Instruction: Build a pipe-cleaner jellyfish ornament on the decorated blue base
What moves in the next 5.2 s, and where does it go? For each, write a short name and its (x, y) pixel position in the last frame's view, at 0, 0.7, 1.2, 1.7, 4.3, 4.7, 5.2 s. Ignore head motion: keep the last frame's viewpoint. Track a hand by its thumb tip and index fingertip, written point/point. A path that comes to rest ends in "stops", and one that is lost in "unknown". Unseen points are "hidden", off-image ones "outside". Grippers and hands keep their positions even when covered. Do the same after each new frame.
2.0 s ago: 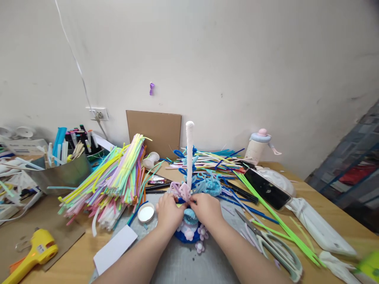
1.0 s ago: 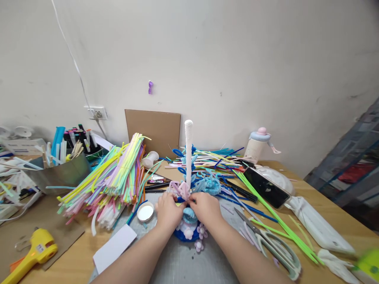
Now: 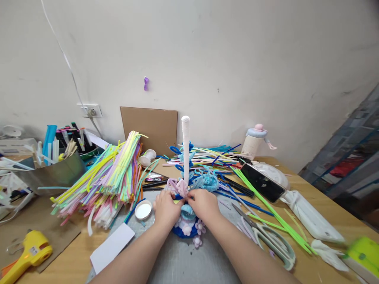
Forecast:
pink looped pipe-cleaner piece: (178, 187) (179, 187) (178, 188) (178, 187) (180, 195) (179, 190) (179, 187)
left hand: (182, 199)/(175, 198) (183, 199)/(175, 198) (183, 199)/(176, 197) (184, 199)/(176, 197) (171, 218)/(170, 209) (182, 200)/(179, 198) (182, 199)/(182, 199)
right hand: (189, 197)/(188, 199) (189, 198)/(188, 200) (189, 198)/(188, 199) (189, 198)/(188, 200) (206, 205)/(202, 203) (193, 198)/(191, 198) (190, 196)/(189, 197)

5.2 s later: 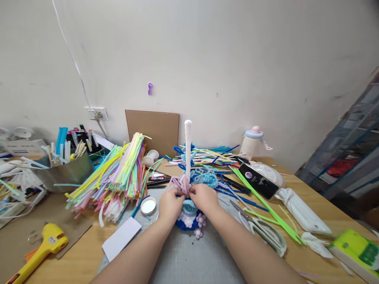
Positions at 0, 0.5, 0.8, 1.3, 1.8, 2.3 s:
right hand: (191, 193)/(190, 194) (192, 192)/(190, 194) (199, 198)/(196, 197) (201, 201)/(196, 198) stops

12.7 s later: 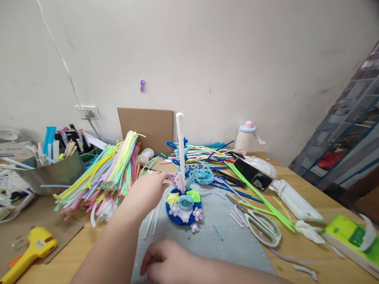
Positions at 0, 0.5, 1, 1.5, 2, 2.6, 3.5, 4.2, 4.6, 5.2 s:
left hand: (171, 183)/(175, 181) (181, 175)/(180, 172) (181, 179)/(179, 174) (180, 176)/(179, 175) (182, 174)/(180, 174) (178, 170)/(179, 172) (182, 175)/(185, 176) (179, 174)/(180, 172) (180, 173)/(182, 174) (181, 172)/(183, 172)
right hand: (150, 276)/(137, 279) (192, 206)/(187, 204) (188, 195)/(183, 194) (188, 194)/(183, 193) stops

